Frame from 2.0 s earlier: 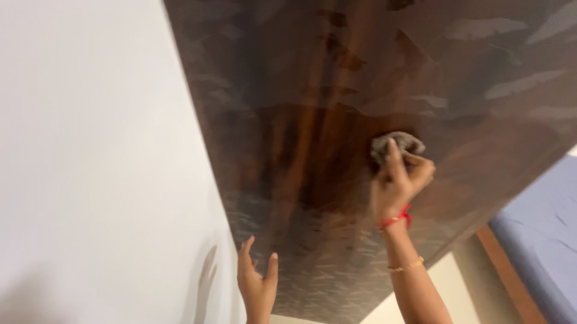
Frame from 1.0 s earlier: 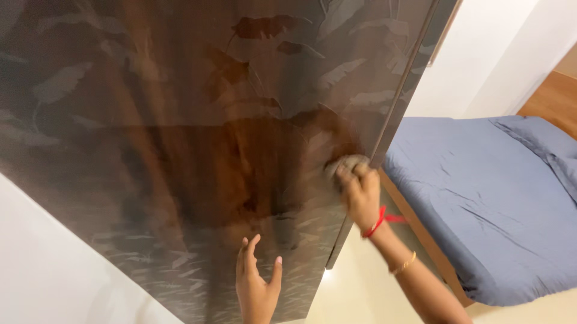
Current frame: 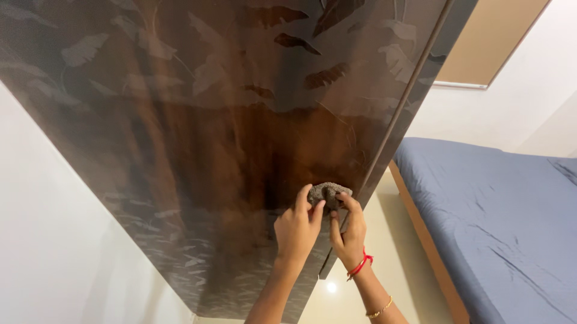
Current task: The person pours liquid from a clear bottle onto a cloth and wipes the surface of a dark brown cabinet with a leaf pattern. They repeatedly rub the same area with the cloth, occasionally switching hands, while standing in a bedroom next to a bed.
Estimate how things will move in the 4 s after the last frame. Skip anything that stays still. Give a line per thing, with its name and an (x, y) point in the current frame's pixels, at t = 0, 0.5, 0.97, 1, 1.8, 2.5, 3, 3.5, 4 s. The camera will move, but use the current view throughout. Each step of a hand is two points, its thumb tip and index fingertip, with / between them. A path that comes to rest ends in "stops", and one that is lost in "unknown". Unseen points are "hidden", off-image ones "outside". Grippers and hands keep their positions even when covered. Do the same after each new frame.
grey-brown cloth: (329, 195) (333, 189) (338, 203) (339, 203) (359, 187) (378, 171) (382, 177) (388, 131) (247, 121)
left hand: (319, 203)/(309, 189) (331, 207)/(334, 191) (338, 211)/(345, 197) (340, 212)/(346, 199) (365, 197)/(375, 184) (381, 183)/(394, 170) (384, 189)/(396, 176) (380, 145)/(396, 130) (272, 134)/(261, 121)
right hand: (334, 212)/(343, 193) (340, 229)/(347, 197) (354, 242)/(377, 211) (351, 243)/(375, 211) (349, 250)/(371, 213) (352, 254)/(368, 218) (354, 251)/(367, 219) (357, 239)/(368, 219) (357, 235)/(365, 221)

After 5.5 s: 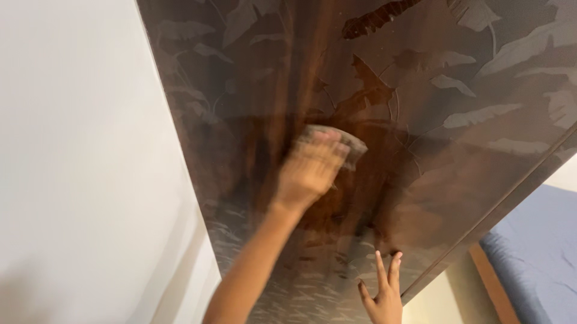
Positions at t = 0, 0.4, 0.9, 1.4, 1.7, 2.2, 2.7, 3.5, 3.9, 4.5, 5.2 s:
grey-brown cloth: (333, 146) (198, 142) (254, 196) (219, 214) (285, 219) (308, 229) (299, 222) (353, 243) (346, 273) (440, 259) (364, 241)
left hand: (313, 146)/(332, 136) (204, 155)/(198, 142) (266, 207)/(259, 197) (231, 218)/(226, 212) (283, 226)/(281, 218) (309, 236)/(307, 227) (304, 231)/(302, 225) (353, 253)/(354, 246) (333, 267)/(340, 258) (328, 263)/(323, 254) (328, 276)/(311, 243)
right hand: (359, 282)/(379, 252) (359, 282)/(375, 253) (359, 281)/(372, 252) (356, 279)/(369, 254) (354, 277)/(368, 253) (353, 277)/(366, 258) (354, 278)/(364, 262) (365, 277)/(367, 262) (363, 271)/(361, 262) (411, 258)/(422, 259) (360, 251)/(363, 241)

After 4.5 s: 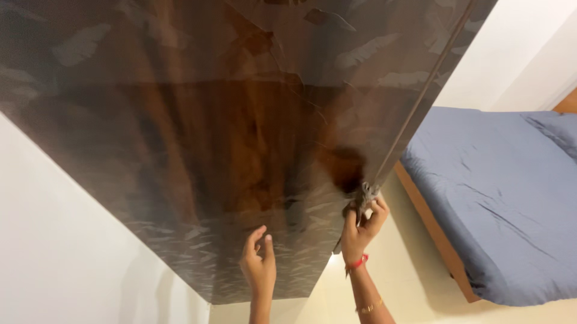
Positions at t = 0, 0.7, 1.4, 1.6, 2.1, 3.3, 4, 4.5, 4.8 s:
grey-brown cloth: (365, 198) (298, 203) (351, 179) (358, 186) (369, 186) (354, 193) (295, 207) (280, 211) (285, 205)
left hand: (269, 236)/(263, 228) (276, 245)/(250, 221) (287, 243)/(274, 219) (295, 243)/(284, 216) (288, 243)/(286, 215) (290, 247)/(268, 225) (259, 253)/(241, 239) (244, 256)/(222, 245) (232, 261)/(212, 249)
right hand: (342, 205)/(351, 203) (297, 213)/(296, 204) (343, 194)/(341, 187) (350, 200)/(347, 195) (362, 197)/(362, 192) (344, 204)/(346, 198) (291, 215)/(294, 208) (267, 218)/(273, 211) (283, 217)/(285, 208)

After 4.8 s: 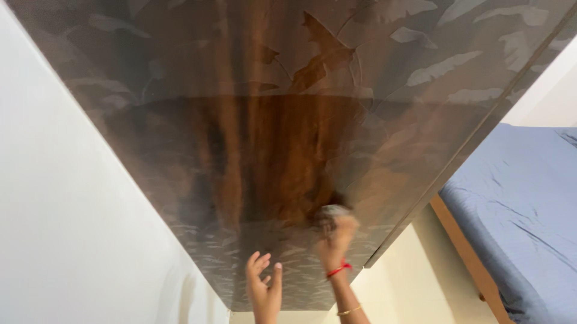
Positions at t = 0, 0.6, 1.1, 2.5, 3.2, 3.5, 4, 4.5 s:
grey-brown cloth: (332, 215) (393, 206) (417, 196) (426, 172) (369, 200) (446, 162) (431, 162) (399, 162)
left hand: (279, 266)/(259, 253) (279, 266)/(260, 254) (302, 267)/(287, 254) (316, 270)/(305, 257) (320, 272)/(309, 259) (314, 270)/(303, 259) (313, 270)/(301, 258) (302, 266)/(290, 254)
right hand: (329, 226)/(333, 217) (376, 212)/(389, 203) (396, 208)/(406, 197) (408, 198)/(404, 184) (378, 209)/(377, 205) (422, 190)/(420, 173) (406, 182)/(408, 172) (382, 188)/(378, 173)

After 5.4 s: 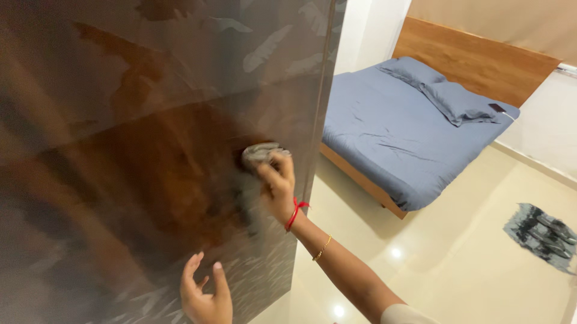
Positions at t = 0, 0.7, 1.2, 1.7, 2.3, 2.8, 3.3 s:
grey-brown cloth: (264, 156) (253, 176) (257, 172) (253, 171) (227, 173) (211, 191) (285, 135)
left hand: (217, 264)/(195, 256) (208, 257)/(192, 248) (202, 257)/(186, 247) (201, 264)/(183, 256) (210, 248)/(193, 241) (211, 259)/(189, 251) (225, 252)/(207, 241)
right hand: (264, 182)/(254, 169) (256, 191)/(241, 184) (261, 185)/(245, 175) (262, 177)/(254, 171) (236, 193)/(221, 186) (226, 201)/(211, 200) (290, 158)/(282, 149)

